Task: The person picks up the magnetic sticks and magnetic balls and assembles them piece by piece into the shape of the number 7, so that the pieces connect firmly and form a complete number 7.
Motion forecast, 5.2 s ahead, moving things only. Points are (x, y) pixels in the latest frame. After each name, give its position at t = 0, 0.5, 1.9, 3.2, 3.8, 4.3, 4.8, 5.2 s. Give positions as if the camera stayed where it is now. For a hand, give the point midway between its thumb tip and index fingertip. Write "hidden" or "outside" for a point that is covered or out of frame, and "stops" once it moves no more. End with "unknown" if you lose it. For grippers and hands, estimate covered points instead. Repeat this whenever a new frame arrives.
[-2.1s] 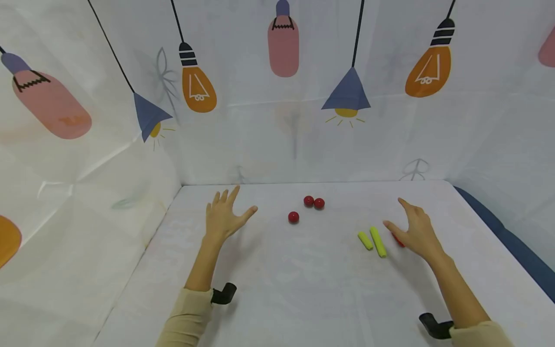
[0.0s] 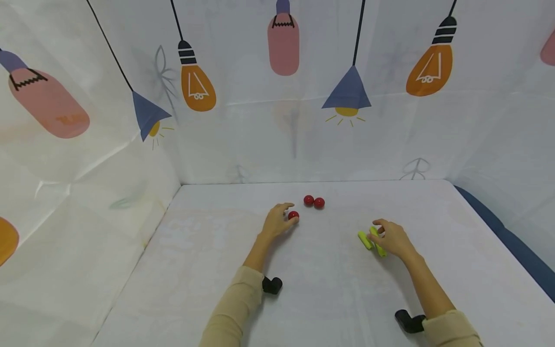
red magnetic stick: hidden hidden (400, 233) (362, 223) (343, 223) (328, 222) (320, 222) (314, 222)
left hand: (297, 213) (296, 216) (291, 218) (292, 222) (295, 225) stops
right hand: (375, 233) (373, 236) (405, 239) (365, 229) (344, 226) (328, 226) (319, 226) (313, 226)

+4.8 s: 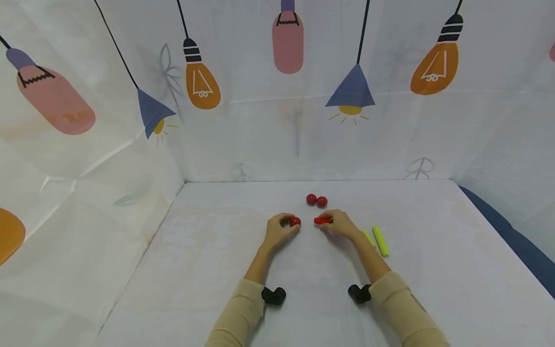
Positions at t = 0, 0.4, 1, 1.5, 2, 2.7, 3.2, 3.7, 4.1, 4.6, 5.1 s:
red magnetic stick: (323, 221) (317, 220) (312, 221) stops
right hand: (322, 224) (316, 224) (310, 225) (309, 226) (310, 227) (317, 227) (334, 227) (344, 225) (340, 215) (330, 205) (324, 201)

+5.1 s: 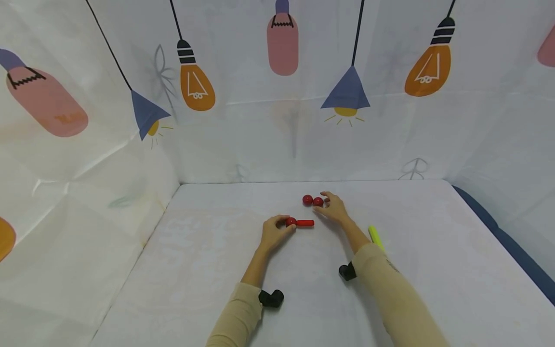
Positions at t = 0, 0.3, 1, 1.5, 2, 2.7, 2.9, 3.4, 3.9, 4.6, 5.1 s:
red magnetic ball: (318, 202) (318, 202) (323, 207) (327, 215) (328, 222) (321, 223) stops
right hand: (320, 202) (318, 202) (323, 207) (327, 216) (327, 223) (321, 225) (319, 225) (318, 225) (329, 228) (360, 232) (370, 239)

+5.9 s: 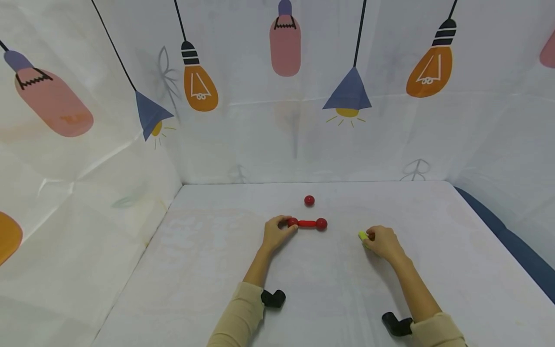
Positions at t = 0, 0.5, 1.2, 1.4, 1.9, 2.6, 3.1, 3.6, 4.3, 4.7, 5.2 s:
long yellow-green magnetic stick: (379, 241) (379, 241) (377, 242) (375, 239) (367, 234) (354, 236) (341, 239) (332, 240) (326, 240) (323, 239) (321, 241)
right hand: (370, 242) (379, 237) (382, 240) (380, 237) (371, 234) (358, 234) (345, 236) (336, 238) (329, 237) (327, 237) (323, 237)

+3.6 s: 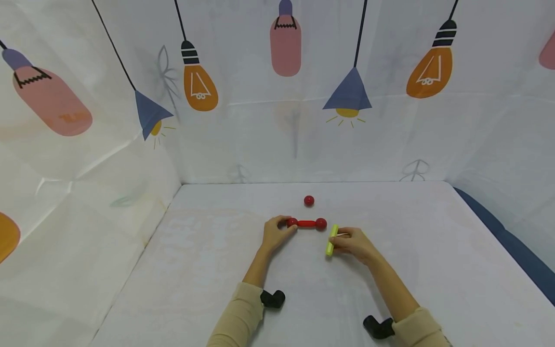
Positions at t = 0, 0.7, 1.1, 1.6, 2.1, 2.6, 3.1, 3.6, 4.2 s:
long yellow-green magnetic stick: (332, 240) (326, 240) (323, 240) (320, 241) stops
right hand: (335, 238) (329, 237) (326, 237) (323, 238) stops

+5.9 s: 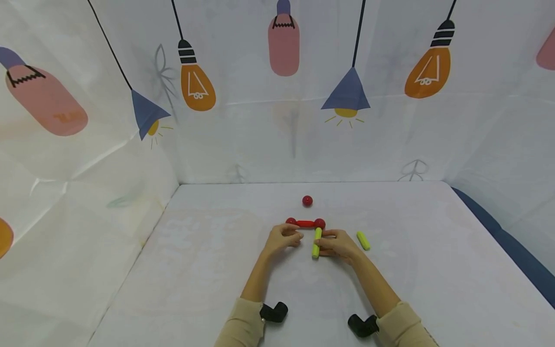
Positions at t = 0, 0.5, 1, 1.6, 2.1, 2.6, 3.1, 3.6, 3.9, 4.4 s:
left hand: (302, 234) (313, 239) (318, 240) stops
right hand: (320, 240) (319, 240) (321, 239) (323, 241) (334, 237) (360, 231) (366, 238) (367, 242) stops

